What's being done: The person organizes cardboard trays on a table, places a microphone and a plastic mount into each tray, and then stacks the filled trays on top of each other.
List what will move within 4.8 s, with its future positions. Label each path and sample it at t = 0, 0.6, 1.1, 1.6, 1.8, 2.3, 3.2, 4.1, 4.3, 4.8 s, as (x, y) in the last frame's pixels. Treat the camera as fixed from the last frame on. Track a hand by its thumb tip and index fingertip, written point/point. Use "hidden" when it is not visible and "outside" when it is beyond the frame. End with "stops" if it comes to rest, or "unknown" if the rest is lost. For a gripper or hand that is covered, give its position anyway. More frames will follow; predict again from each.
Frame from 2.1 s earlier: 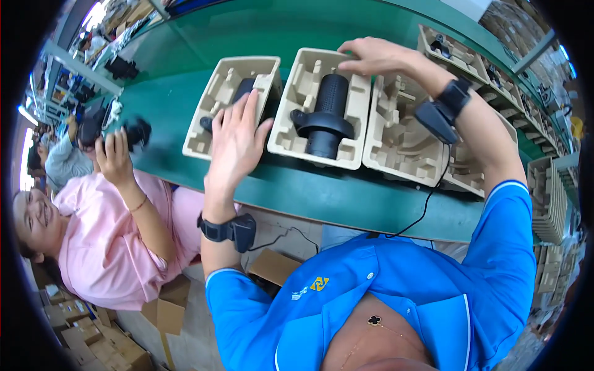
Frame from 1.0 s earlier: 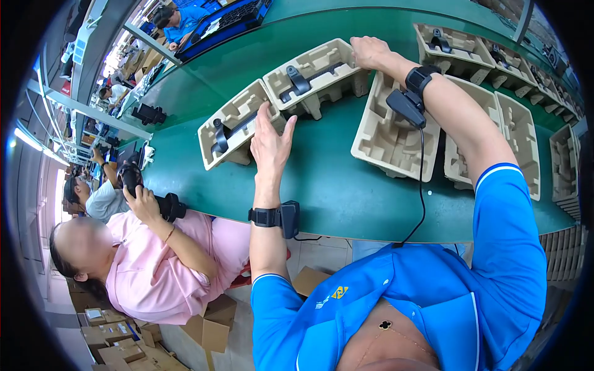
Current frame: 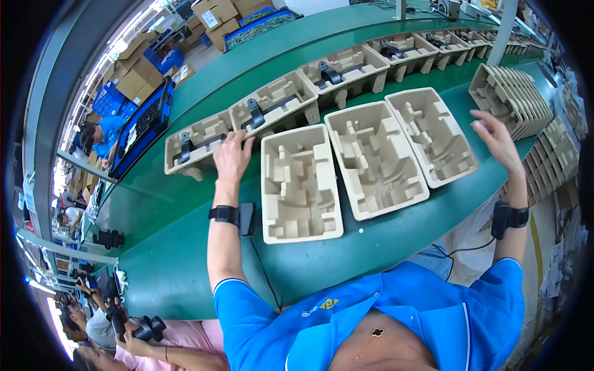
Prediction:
beige cardboard tray with black device: (198, 144) (199, 149) (204, 144) (213, 138) (214, 137) (358, 70) stops
beige cardboard tray with black device: (272, 104) (272, 104) (269, 104) (284, 100) (285, 97) (415, 51) stops
beige cardboard tray: (300, 184) (300, 184) (300, 184) (300, 184) (300, 184) (300, 190) (320, 212) stops
beige cardboard tray: (432, 136) (432, 136) (432, 153) (432, 153) (432, 153) (431, 132) (419, 126) (413, 131) stops
black cylindrical device with mount: hidden hidden hidden (170, 282) (170, 282) (170, 282) (182, 246) (349, 211) stops
black cylindrical device with mount: hidden hidden hidden (156, 248) (156, 248) (156, 248) (156, 248) (156, 248) (156, 248) (169, 200)
left hand: (249, 138)/(243, 133) (236, 144)/(231, 140) (242, 143)/(239, 144) (250, 140)/(247, 136) (256, 136)/(247, 130) (291, 221)/(261, 191) (169, 226)/(139, 219) (252, 179)/(205, 176) (171, 196)/(139, 202) (154, 195)/(130, 192)
right hand: (476, 125)/(472, 110) (455, 133)/(454, 111) (309, 109)/(306, 94) (327, 101)/(328, 92) (331, 96)/(321, 80) (451, 131)/(444, 112) (469, 102)/(456, 87) (459, 131)/(451, 122) stops

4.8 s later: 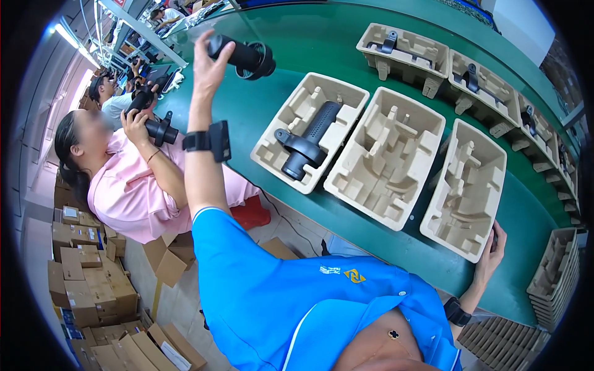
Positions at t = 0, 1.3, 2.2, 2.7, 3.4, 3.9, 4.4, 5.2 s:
beige cardboard tray: (311, 132) (311, 132) (295, 120) (263, 115) (262, 105) (258, 104) (255, 105) (268, 94)
beige cardboard tray: (385, 158) (385, 158) (385, 158) (385, 158) (376, 103) (365, 86) (360, 90) (367, 109)
beige cardboard tray: (464, 190) (456, 182) (460, 183) (463, 186) (497, 206) (493, 205) stops
black cylindrical device with mount: (309, 141) (309, 141) (302, 124) (257, 121) (258, 111) (254, 110) (253, 109) (267, 99)
black cylindrical device with mount: (241, 56) (391, 187) (391, 187) (391, 187) (366, 108) (356, 92) (351, 97) (358, 113)
left hand: (232, 45)/(218, 31) (430, 142)/(407, 113) (328, 138)/(315, 118) (350, 175)/(346, 139) (334, 122)/(341, 114) (327, 108)/(315, 90) (315, 125)/(305, 99) (310, 124)/(308, 114)
right hand: (492, 231)/(495, 221) (481, 234)/(487, 220) (499, 223)/(509, 196) (493, 207)/(493, 188) (499, 244)/(509, 235) (496, 243)/(507, 229) (496, 241)/(506, 227) (491, 240)/(503, 227)

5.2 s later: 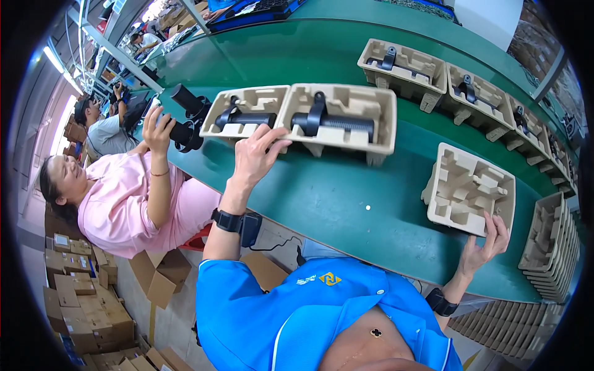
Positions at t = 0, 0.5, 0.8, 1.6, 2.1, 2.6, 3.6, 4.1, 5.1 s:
beige cardboard tray: (244, 113) (255, 80) (252, 84) (244, 91) (234, 69) (262, 60) (257, 65) stops
beige cardboard tray: (339, 119) (323, 90) (322, 121) (312, 141) (298, 67) (333, 64) (327, 61) stops
beige cardboard tray: (471, 191) (472, 195) (472, 188) (469, 183) (470, 181) (458, 171) (299, 122) (296, 121) (286, 138)
black cylindrical device with mount: (243, 118) (253, 82) (248, 87) (242, 94) (230, 70) (257, 60) stops
black cylindrical device with mount: (329, 122) (318, 113) (312, 108) (301, 138) (292, 66) (325, 63) (315, 59) stops
stack of nested cardboard trays: (549, 246) (549, 246) (549, 246) (549, 246) (549, 246) (549, 246) (563, 238) (544, 233) (470, 221)
left hand: (286, 139)/(283, 129) (274, 111)/(272, 105) (263, 119)/(264, 109) (251, 125)/(256, 115) (262, 74)/(261, 70) (290, 73)/(295, 64) (301, 183)/(325, 153) (292, 170)/(324, 139) (421, 189)/(441, 158)
right hand: (479, 228)/(489, 212) (478, 228)/(488, 215) (481, 226)/(490, 212) (480, 223)/(489, 207) (479, 221)/(490, 203) (473, 212)/(481, 193) (528, 169)/(542, 151) (544, 228)/(549, 230) (525, 234)/(523, 222)

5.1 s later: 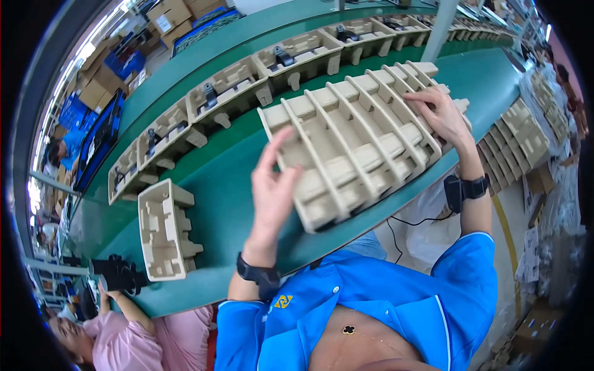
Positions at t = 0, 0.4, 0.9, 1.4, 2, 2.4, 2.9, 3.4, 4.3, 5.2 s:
stack of nested cardboard trays: (362, 144) (445, 113) (438, 101) stops
beige cardboard tray: hidden hidden (340, 135) (346, 129) (393, 101) (421, 117) stops
pair of nested cardboard trays: hidden hidden hidden hidden (306, 145) (309, 148) (354, 112) (354, 124) stops
beige cardboard tray: hidden hidden hidden hidden (241, 189) (244, 190) (212, 186) (230, 170) (281, 172) (253, 175)
beige cardboard tray: hidden hidden hidden hidden (211, 205) (222, 198) (191, 209) (202, 194) (205, 219) (201, 215)
left hand: (296, 165)/(289, 129) (237, 161)/(239, 138) (194, 198)/(185, 170) (192, 198)/(185, 181) (206, 197)/(188, 165) (218, 195)/(190, 157) (188, 208)/(159, 171) (202, 204)/(164, 167) (204, 235)/(178, 214) (165, 271)/(145, 279)
right hand: (418, 103)/(408, 97) (425, 88)/(423, 82) (369, 132)/(358, 118) (357, 113)/(356, 102) (408, 80)/(399, 78) (370, 104)/(366, 83) (377, 89)/(374, 83) (307, 151)/(308, 113) (315, 158)/(304, 149) (473, 246)/(480, 215)

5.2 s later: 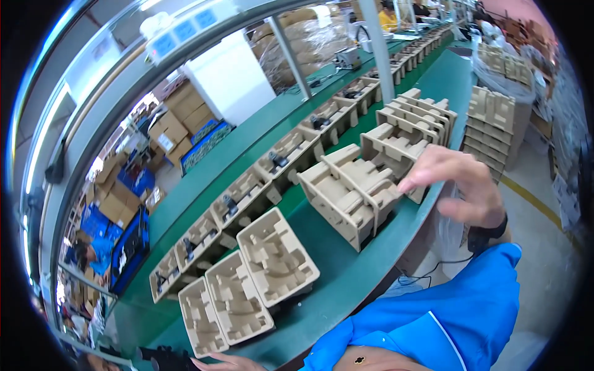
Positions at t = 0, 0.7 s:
left hand: (211, 348)/(191, 356) (216, 348)/(206, 351)
right hand: (438, 211)/(415, 183) (469, 182)/(468, 180)

